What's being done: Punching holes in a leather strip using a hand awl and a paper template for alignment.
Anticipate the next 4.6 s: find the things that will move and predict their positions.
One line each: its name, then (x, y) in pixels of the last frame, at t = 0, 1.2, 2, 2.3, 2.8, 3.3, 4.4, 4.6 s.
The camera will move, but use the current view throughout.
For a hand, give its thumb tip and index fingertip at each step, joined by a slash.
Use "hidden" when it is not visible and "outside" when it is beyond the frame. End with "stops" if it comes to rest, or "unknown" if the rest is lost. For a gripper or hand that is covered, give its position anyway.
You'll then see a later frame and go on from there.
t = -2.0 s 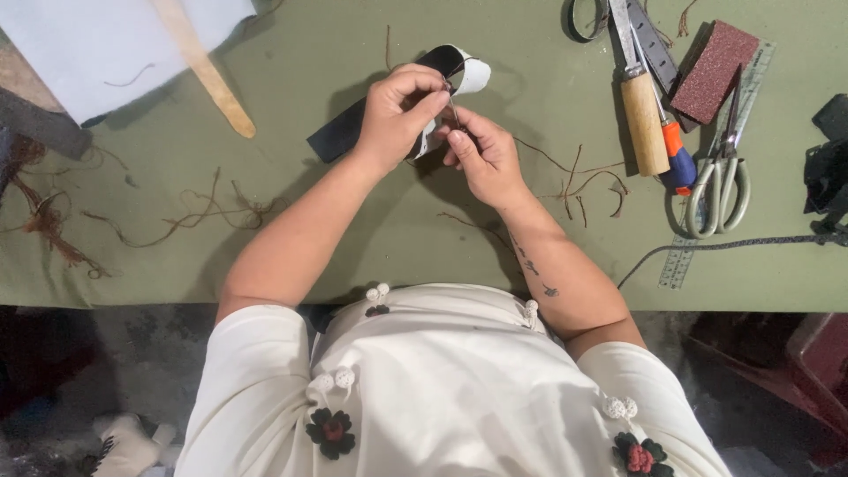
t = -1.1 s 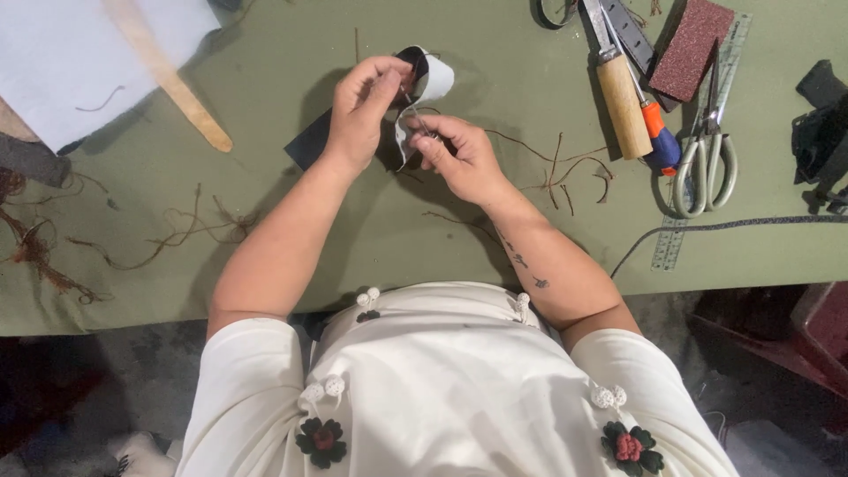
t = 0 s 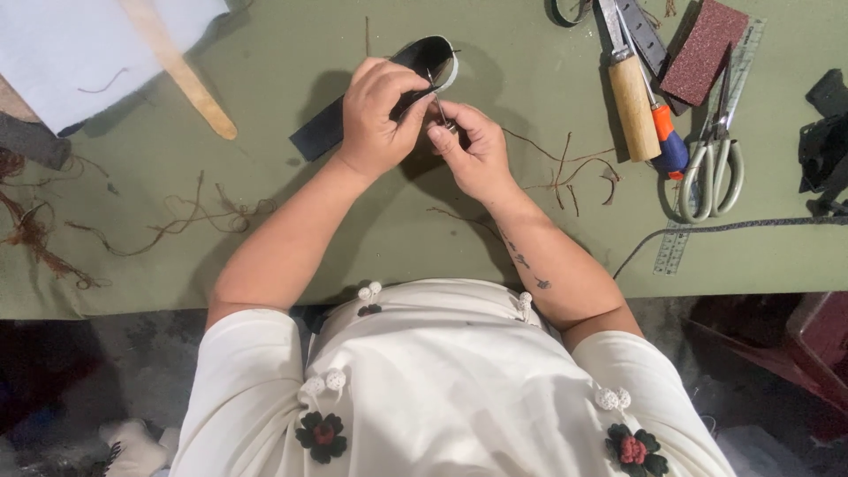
left hand: (426, 87)/(424, 89) (411, 78)/(409, 83) (416, 79)/(413, 84) (423, 85)/(424, 98) (417, 89)/(419, 101) (425, 90)/(425, 92) (410, 81)/(404, 89) (410, 77)/(405, 87)
right hand: (433, 128)/(428, 108) (434, 129)/(431, 88) (434, 133)/(434, 96) (437, 130)/(436, 97) (442, 128)/(434, 98) stops

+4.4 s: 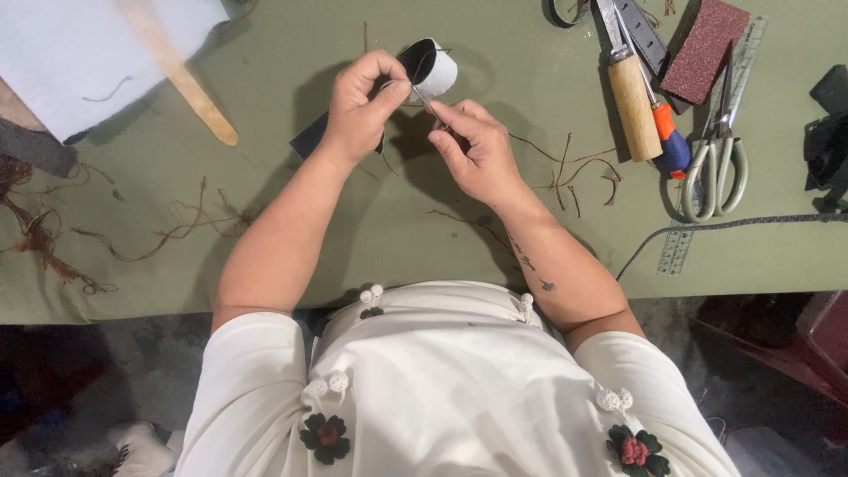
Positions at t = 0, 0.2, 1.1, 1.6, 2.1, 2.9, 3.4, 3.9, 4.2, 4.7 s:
left hand: (407, 83)/(401, 92) (407, 80)/(402, 89) (413, 84)/(413, 82) (408, 82)/(408, 91) (406, 84)/(407, 91) (414, 89)/(409, 100) (414, 85)/(414, 100) (412, 82)/(420, 88) stops

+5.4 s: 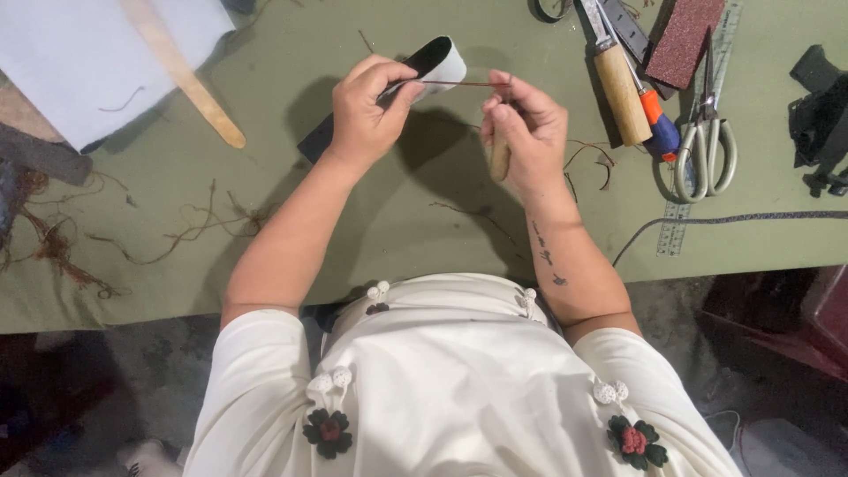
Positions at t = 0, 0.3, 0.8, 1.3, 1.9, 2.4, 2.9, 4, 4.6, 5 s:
black leather strip with white backing: (432, 60) (439, 71) (410, 63) (390, 55) (374, 68) (378, 74) (375, 86) (361, 124) (466, 86) (475, 78)
wooden-handled stitching awl: (501, 148) (536, 150) (713, 163) (786, 212) (832, 258) (640, 211) (554, 196) (489, 129) (519, 105) (509, 108)
long brown stitching thread: (464, 83) (485, 100) (558, 93) (615, 171) (551, 166) (550, 224) (414, 180) stops
left hand: (418, 80)/(413, 77) (427, 93)/(421, 90) (355, 53)/(362, 56) (307, 35)/(316, 37) (278, 34)/(289, 14) (291, 45)/(294, 32) (284, 47)/(288, 33) (455, 78)/(469, 73) (407, 110)/(424, 98) (493, 132)/(466, 41)
right hand: (495, 105)/(493, 78) (541, 108)/(540, 77) (760, 115)/(784, 86) outside outside (696, 145)/(721, 124) (549, 138)/(556, 115) (494, 65)/(458, 61) (536, 45)/(548, 35) (516, 52)/(531, 41)

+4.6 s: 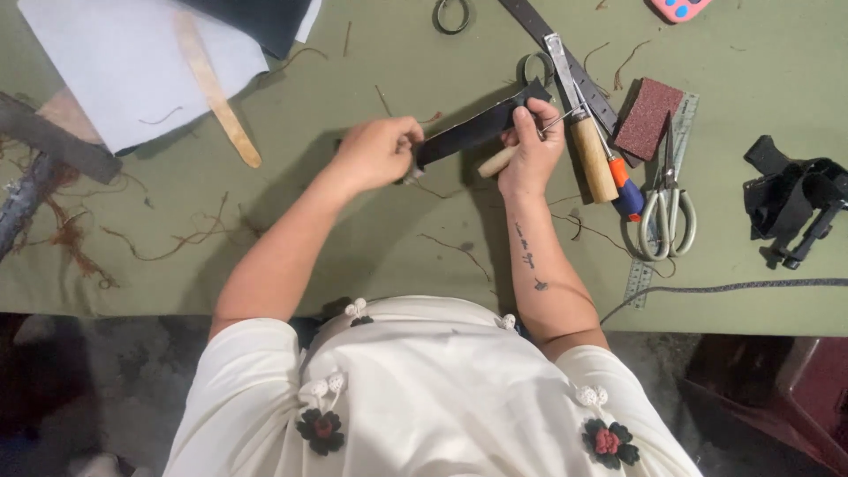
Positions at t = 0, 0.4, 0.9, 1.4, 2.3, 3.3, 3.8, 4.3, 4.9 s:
black leather strip with white backing: (457, 136) (467, 131) (435, 143) (436, 106) (423, 98) (425, 99) (429, 100) (446, 88) (370, 120)
wooden-handled stitching awl: (504, 158) (495, 160) (505, 157) (497, 159) (458, 143) (449, 141) (449, 143) (449, 148) (452, 151)
left hand: (404, 150)/(420, 142) (477, 177)/(458, 101) (377, 179)/(402, 141) (359, 106)/(361, 80) (416, 79)/(425, 87) (416, 97)/(435, 90) (421, 98)/(433, 94) (434, 97)/(429, 105) (434, 103)/(437, 107)
right hand: (520, 110)/(531, 104) (503, 114)/(517, 107) (523, 111)/(534, 108) (514, 111)/(523, 105) (444, 147)/(453, 107) (446, 151)/(444, 116) stops

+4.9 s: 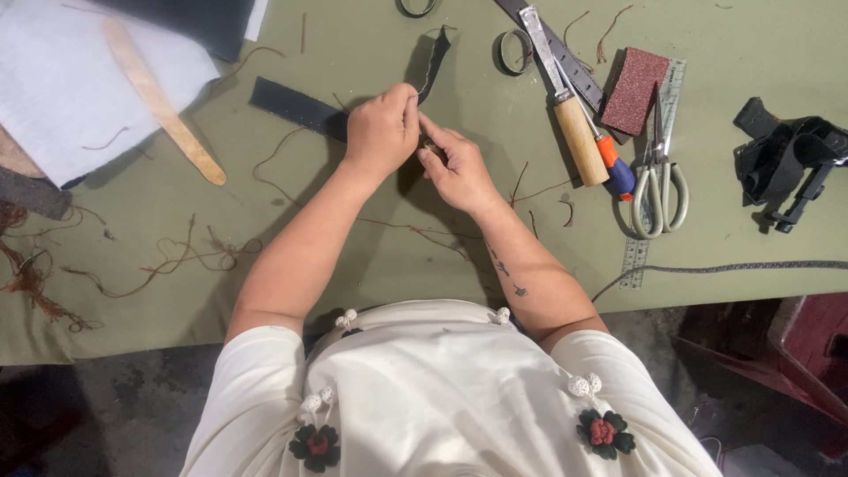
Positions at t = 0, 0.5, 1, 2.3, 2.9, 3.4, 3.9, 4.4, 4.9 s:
black leather strip with white backing: (338, 123) (427, 101) (351, 84) (410, 132) (405, 143) (401, 133) (413, 150) stops
wooden-handled stitching awl: (431, 148) (457, 127) (468, 133) (457, 131) (452, 129) (463, 147) (459, 150) (452, 150) (444, 129)
long brown stitching thread: (398, 225) (398, 225) (398, 225) (378, 223) (376, 222) (381, 223) (133, 94) (181, 118) (199, 116)
left hand: (407, 98)/(410, 102) (425, 119)/(430, 85) (195, 64)/(205, 30) (444, 86)/(449, 86) (437, 64)/(443, 69) (355, 102)/(362, 89) outside (391, 102)/(395, 87) (429, 90)/(429, 91)
right hand: (425, 153)/(416, 114) (447, 127)/(454, 94) (459, 120)/(463, 95) (443, 124)/(444, 102) (439, 125)/(441, 99) (456, 116)/(457, 92) (455, 117)/(450, 97) (451, 127)/(445, 98) (441, 131)/(444, 102)

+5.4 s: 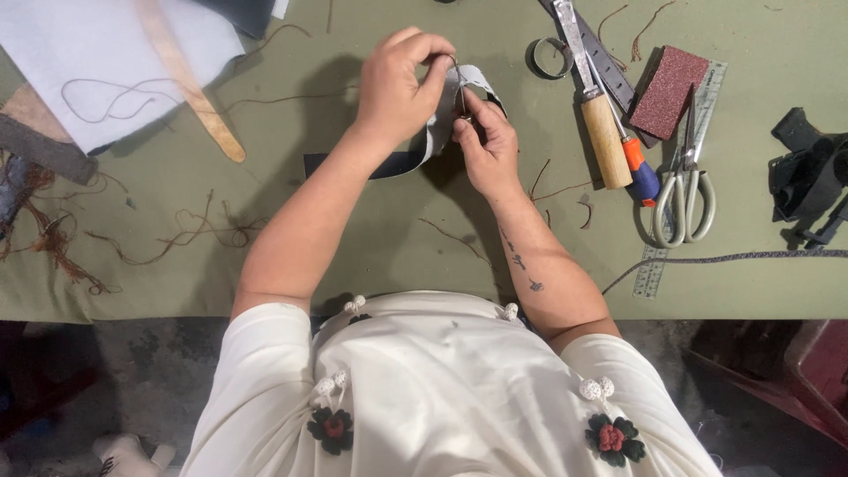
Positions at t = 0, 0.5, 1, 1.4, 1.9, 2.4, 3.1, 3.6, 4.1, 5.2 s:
black leather strip with white backing: (432, 143) (433, 142) (439, 121) (388, 113) (367, 122) (384, 123) (379, 128) (375, 131) (368, 131) (438, 96)
wooden-handled stitching awl: (464, 121) (460, 119) (481, 141) (479, 139) (475, 142) (473, 143) (465, 140) (466, 141) (460, 124) (460, 124)
long brown stitching thread: (238, 102) (244, 102) (242, 112) (137, 99) (201, 86) stops
left hand: (443, 56)/(449, 58) (435, 40)/(445, 40) (442, 136)/(453, 89) (216, 109)/(209, 62) (449, 101)/(447, 74) (463, 96)/(465, 54) (449, 90)/(455, 75) (456, 88)/(457, 82) (440, 78)/(441, 86) (438, 78)/(439, 89)
right hand: (459, 122)/(463, 92) (456, 123)/(460, 92) (482, 108)/(493, 78) (479, 110)/(486, 78) (469, 113)/(480, 84) (471, 117)/(477, 87) (463, 122)/(467, 90) (460, 122)/(465, 91) (454, 129)/(452, 87) (454, 124)/(452, 96)

